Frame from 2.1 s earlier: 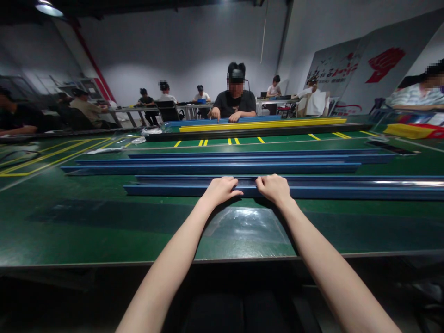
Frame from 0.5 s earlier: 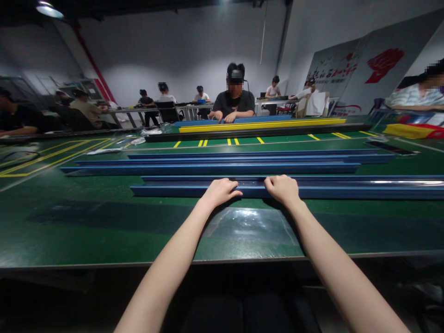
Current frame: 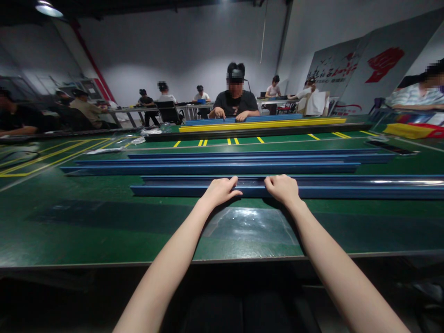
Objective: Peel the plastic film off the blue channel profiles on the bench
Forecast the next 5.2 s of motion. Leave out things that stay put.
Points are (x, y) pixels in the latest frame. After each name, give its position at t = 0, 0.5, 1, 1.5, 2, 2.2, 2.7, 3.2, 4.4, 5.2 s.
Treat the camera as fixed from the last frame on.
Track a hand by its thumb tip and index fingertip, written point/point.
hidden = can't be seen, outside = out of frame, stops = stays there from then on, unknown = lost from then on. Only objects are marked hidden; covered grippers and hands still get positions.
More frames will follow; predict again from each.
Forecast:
long blue channel profile: (301, 187) (301, 187) (301, 187) (301, 187) (302, 188) (302, 187) (302, 188) (302, 188) (311, 188) (307, 189)
right hand: (268, 178)/(269, 185) (267, 178)/(269, 186) (267, 177)/(268, 184) (253, 179)/(257, 185) (256, 178)/(258, 186) (255, 178)/(258, 186) (255, 179)/(258, 186) (256, 179)/(259, 186) (273, 178)/(275, 185) (268, 176)/(271, 186)

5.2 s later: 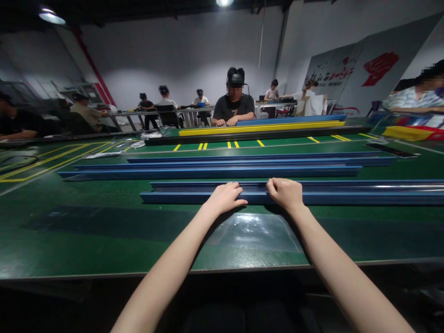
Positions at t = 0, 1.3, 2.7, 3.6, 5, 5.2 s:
long blue channel profile: (310, 193) (275, 188) (257, 182) stops
left hand: (247, 202)/(240, 195) (224, 195)/(218, 189) (204, 190)/(198, 186) (204, 189)/(198, 186) (204, 189)/(196, 186) (203, 189)/(193, 186)
right hand: (270, 180)/(272, 190) (238, 193)/(243, 190) (215, 187)/(218, 187) stops

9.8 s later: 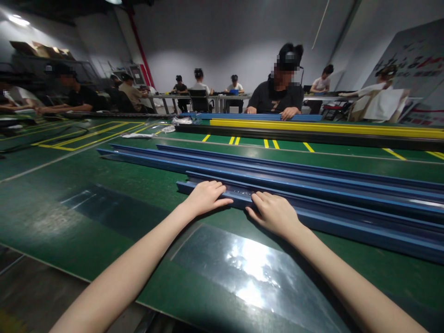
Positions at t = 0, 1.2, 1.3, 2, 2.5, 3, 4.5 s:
long blue channel profile: (319, 216) (304, 214) (304, 213) (296, 209) (292, 207) (292, 208) (300, 212)
left hand: (232, 201)/(222, 195) (211, 200)/(207, 189) (210, 200)/(205, 189) (209, 199)/(201, 188) (209, 199)/(200, 188) (207, 197)/(198, 186) (218, 201)/(210, 193)
right hand: (249, 207)/(255, 206) (232, 202)/(239, 203) (229, 201)/(237, 203) (221, 198)/(231, 202) (223, 198)/(226, 202) (223, 198)/(227, 203) (224, 198)/(231, 203)

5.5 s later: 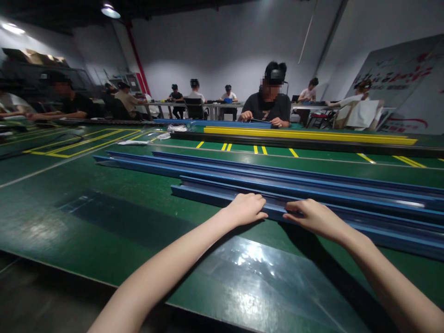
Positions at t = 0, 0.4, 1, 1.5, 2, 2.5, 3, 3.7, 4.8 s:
long blue channel profile: (314, 218) (319, 218) (295, 215) (291, 213) (293, 206) (292, 206) (284, 195) (278, 184) (274, 183)
left hand: (268, 217)/(260, 209) (279, 215)/(271, 208) (236, 205)/(230, 201) (216, 202)/(209, 200) (235, 187)/(229, 185) (229, 181)/(231, 178) (229, 176)/(228, 176) (225, 167)/(225, 168) (227, 168)/(224, 170)
right hand: (283, 215)/(290, 220) (293, 215)/(301, 220) (261, 210)/(265, 211) (286, 216)/(294, 218) (272, 206)/(279, 203) (287, 191)/(292, 183) (287, 183)/(291, 188) (277, 174)/(282, 178) (277, 174)/(280, 179)

